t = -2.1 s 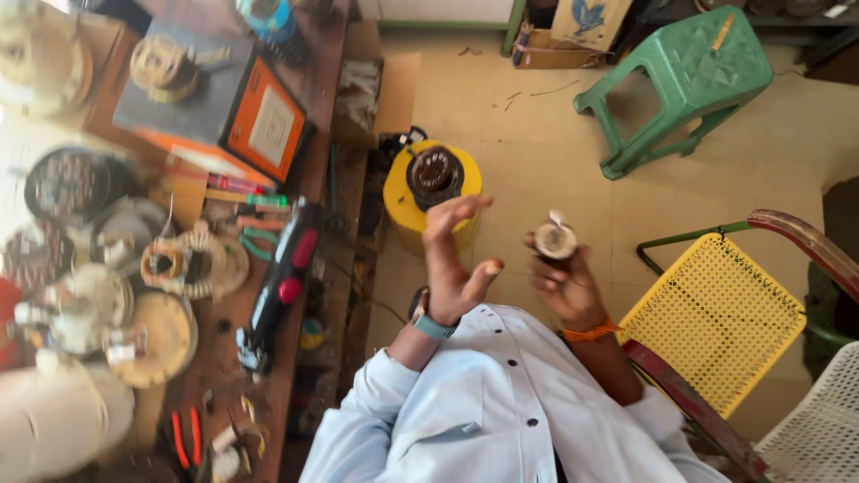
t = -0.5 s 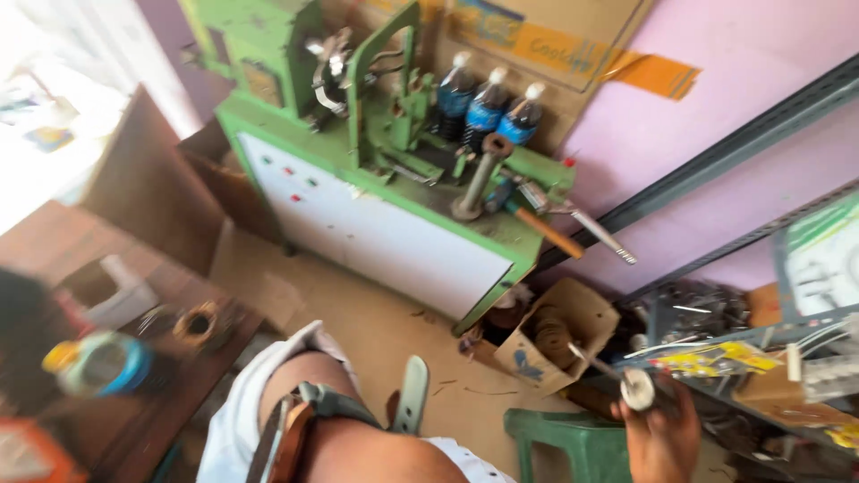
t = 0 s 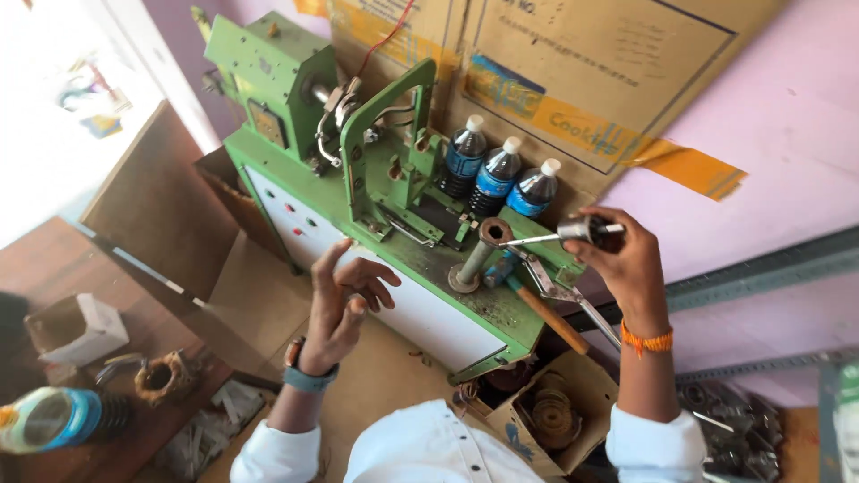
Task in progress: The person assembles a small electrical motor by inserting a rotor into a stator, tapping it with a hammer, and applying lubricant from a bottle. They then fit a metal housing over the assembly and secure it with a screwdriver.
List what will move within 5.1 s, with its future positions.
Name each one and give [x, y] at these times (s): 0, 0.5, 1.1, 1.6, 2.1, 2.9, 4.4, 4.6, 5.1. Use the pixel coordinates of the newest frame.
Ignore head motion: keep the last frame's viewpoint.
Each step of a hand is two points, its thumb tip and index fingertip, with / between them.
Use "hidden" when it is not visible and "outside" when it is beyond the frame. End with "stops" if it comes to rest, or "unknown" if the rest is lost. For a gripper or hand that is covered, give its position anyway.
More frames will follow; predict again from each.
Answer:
cylindrical motor rotor with steel shaft: [580, 232] [522, 216] [514, 235] [512, 239] [510, 239] [510, 243] [502, 241] stops
blue-headed hammer with wooden handle: [529, 298] [529, 298] [529, 298] [529, 298] [556, 328] [534, 338] [584, 238] [606, 220] [583, 230]
left hand: [360, 304]/[345, 239] [410, 275]/[393, 227] [464, 258]/[467, 234] [503, 271]/[496, 216] [527, 258]/[521, 222] [521, 244]/[524, 232] stops
right hand: [567, 246]/[582, 216] [508, 235]/[512, 199] [499, 251]/[506, 219] [503, 254]/[509, 218] [526, 314]/[536, 292] [513, 322]/[527, 305] [554, 240]/[571, 222] [571, 225]/[586, 215] [551, 227]/[569, 210]

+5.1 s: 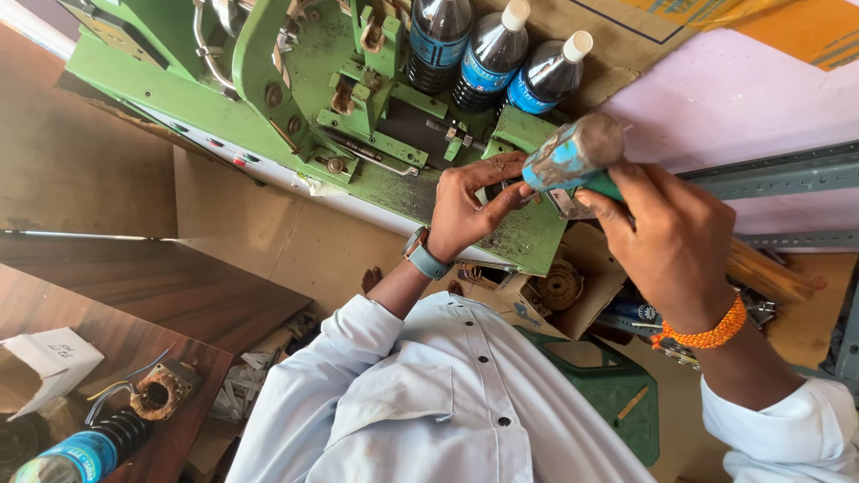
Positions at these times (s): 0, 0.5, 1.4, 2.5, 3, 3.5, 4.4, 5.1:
cylindrical motor rotor with steel shaft: [505, 189] [505, 180] [425, 98] outside outside outside outside outside
blue-headed hammer with wooden handle: [631, 190] [643, 187] [537, 258] hidden hidden hidden hidden hidden
left hand: [527, 187]/[528, 166] [521, 182]/[524, 165] [431, 127]/[405, 71] outside outside outside outside outside
right hand: [581, 189]/[611, 162] [605, 185]/[630, 162] [525, 256]/[530, 256] [325, 434]/[315, 446] outside outside outside outside

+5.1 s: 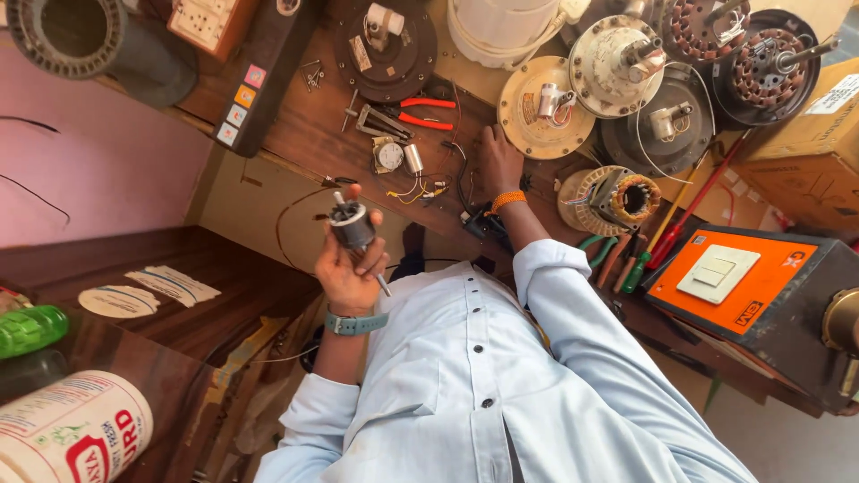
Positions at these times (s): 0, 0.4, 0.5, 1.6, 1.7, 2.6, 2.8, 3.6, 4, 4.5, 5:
cylindrical motor rotor with steel shaft: [352, 225] [441, 217] [469, 218] [516, 241] [526, 234] [626, 271] [693, 265] [630, 216] stops
left hand: [322, 222]/[353, 188] [426, 199]/[468, 183] [460, 196]/[498, 186] [520, 235]/[537, 181] [523, 231]/[540, 172] [646, 288]/[620, 186] [585, 230]/[599, 186] [578, 200]/[589, 177] [590, 214]/[605, 188] [603, 254]/[641, 161] [598, 247]/[645, 166]
right hand: [472, 135]/[482, 132] [553, 176]/[551, 165] [587, 197]/[584, 184] [543, 245]/[547, 228] [573, 239]/[573, 223] [740, 304]/[706, 291] [806, 307]/[772, 300] [662, 221]/[673, 214] stops

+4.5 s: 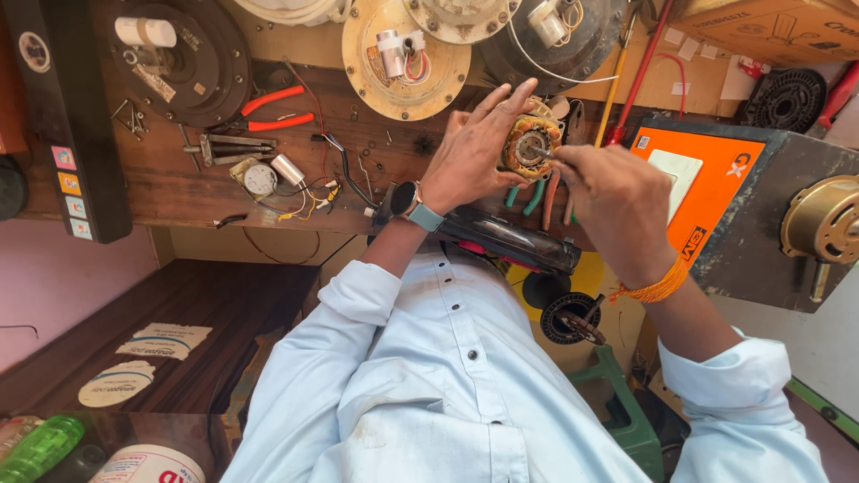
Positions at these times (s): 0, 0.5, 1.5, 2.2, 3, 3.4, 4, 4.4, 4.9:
left hand: [526, 196]/[528, 78] [520, 187]/[537, 81] [495, 177]/[511, 97] [505, 185]/[523, 100] [511, 192]/[519, 87] [507, 194]/[520, 97] [506, 189]/[519, 97] [501, 191]/[521, 109] [513, 187]/[524, 99]
right hand: [552, 168]/[558, 157] [553, 172]/[556, 157] [571, 161]/[577, 136] [538, 182]/[602, 166] [530, 169]/[538, 149] [540, 173]/[539, 156] [552, 184]/[562, 154] [757, 214]/[715, 211] [529, 151]/[544, 145]

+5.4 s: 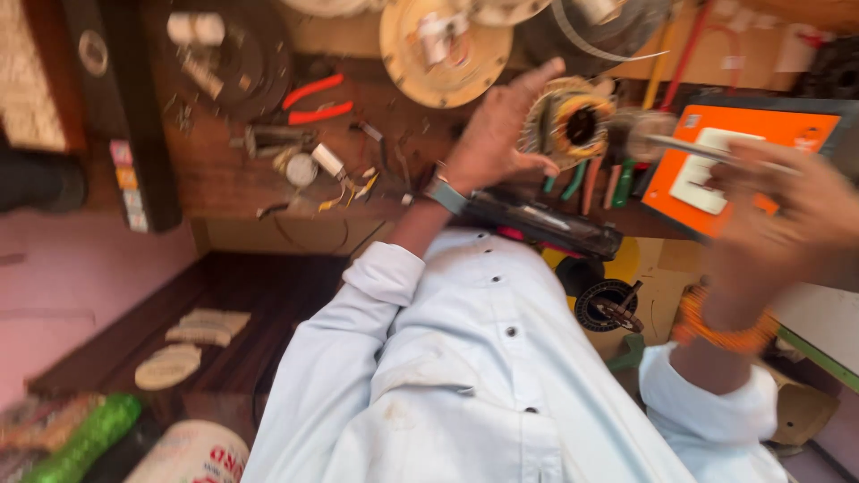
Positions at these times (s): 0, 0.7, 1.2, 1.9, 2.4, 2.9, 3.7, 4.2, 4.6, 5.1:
cylindrical motor rotor with steel shaft: [647, 136] [759, 251] [745, 249] [541, 191] [545, 188] [549, 170] [594, 191] [593, 172] [596, 170] [631, 156]
left hand: [557, 175]/[554, 67] [390, 104]/[375, 89] [396, 101]/[393, 92] [484, 217]/[487, 199] [501, 209]/[508, 189] [514, 182]/[503, 159] [552, 197]/[562, 177] [560, 188]/[562, 162] [561, 186]/[561, 155] [497, 150]/[508, 109]
right hand: [738, 152]/[729, 160] [808, 281]/[791, 284] [806, 304]/[788, 310] [654, 198]/[619, 201] [666, 197]/[628, 199] [646, 193]/[615, 192] [686, 184]/[655, 187] [697, 190]/[663, 184] [723, 218]/[681, 202] [780, 185]/[736, 185]

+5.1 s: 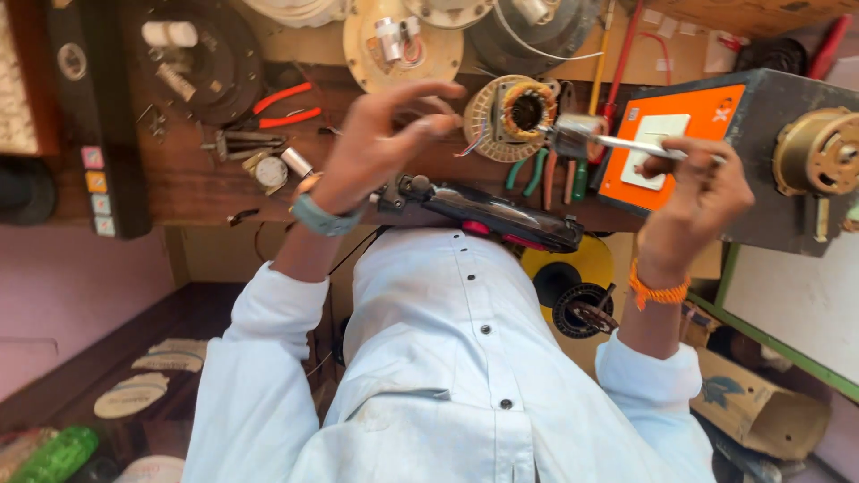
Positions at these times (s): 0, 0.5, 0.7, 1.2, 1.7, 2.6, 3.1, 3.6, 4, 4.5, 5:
cylindrical motor rotor with steel shaft: [574, 136] [534, 113] [535, 112] [529, 111] [529, 111] [529, 114] stops
left hand: [445, 123]/[454, 87] [373, 110]/[385, 104] [352, 108]/[362, 104] [340, 108]/[346, 105] [425, 121]/[428, 111] [513, 163]/[525, 67] [510, 153]/[487, 35] [366, 97]/[373, 100] [377, 124]/[378, 117] [374, 131]/[372, 123] [334, 145]/[333, 137]
right hand: [701, 142]/[667, 151] [566, 106]/[573, 109] [553, 108]/[566, 105] [543, 114]/[555, 107] [552, 121]/[560, 116] [571, 122]/[571, 115] [554, 134]/[604, 125] [567, 227]/[548, 249] [569, 230]/[547, 253] [587, 233]/[561, 254] [549, 137]/[563, 129]

